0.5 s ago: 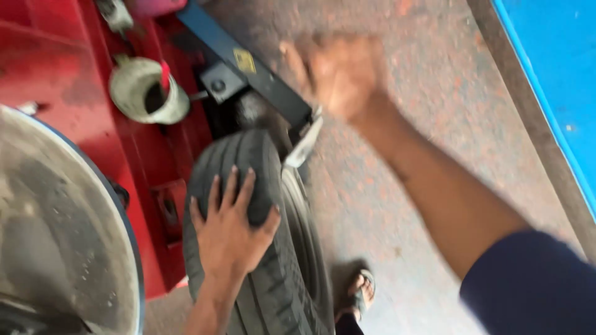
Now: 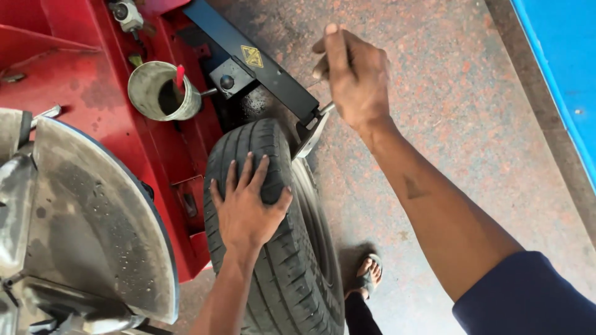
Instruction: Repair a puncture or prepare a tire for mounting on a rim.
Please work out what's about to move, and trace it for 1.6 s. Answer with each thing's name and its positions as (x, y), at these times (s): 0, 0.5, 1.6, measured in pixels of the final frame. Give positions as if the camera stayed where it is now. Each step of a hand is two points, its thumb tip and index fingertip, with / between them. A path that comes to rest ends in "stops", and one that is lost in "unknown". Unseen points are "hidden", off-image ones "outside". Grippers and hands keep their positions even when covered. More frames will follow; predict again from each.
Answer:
right hand: (332, 28)/(316, 56) (365, 28)/(329, 39) (360, 32)/(325, 44)

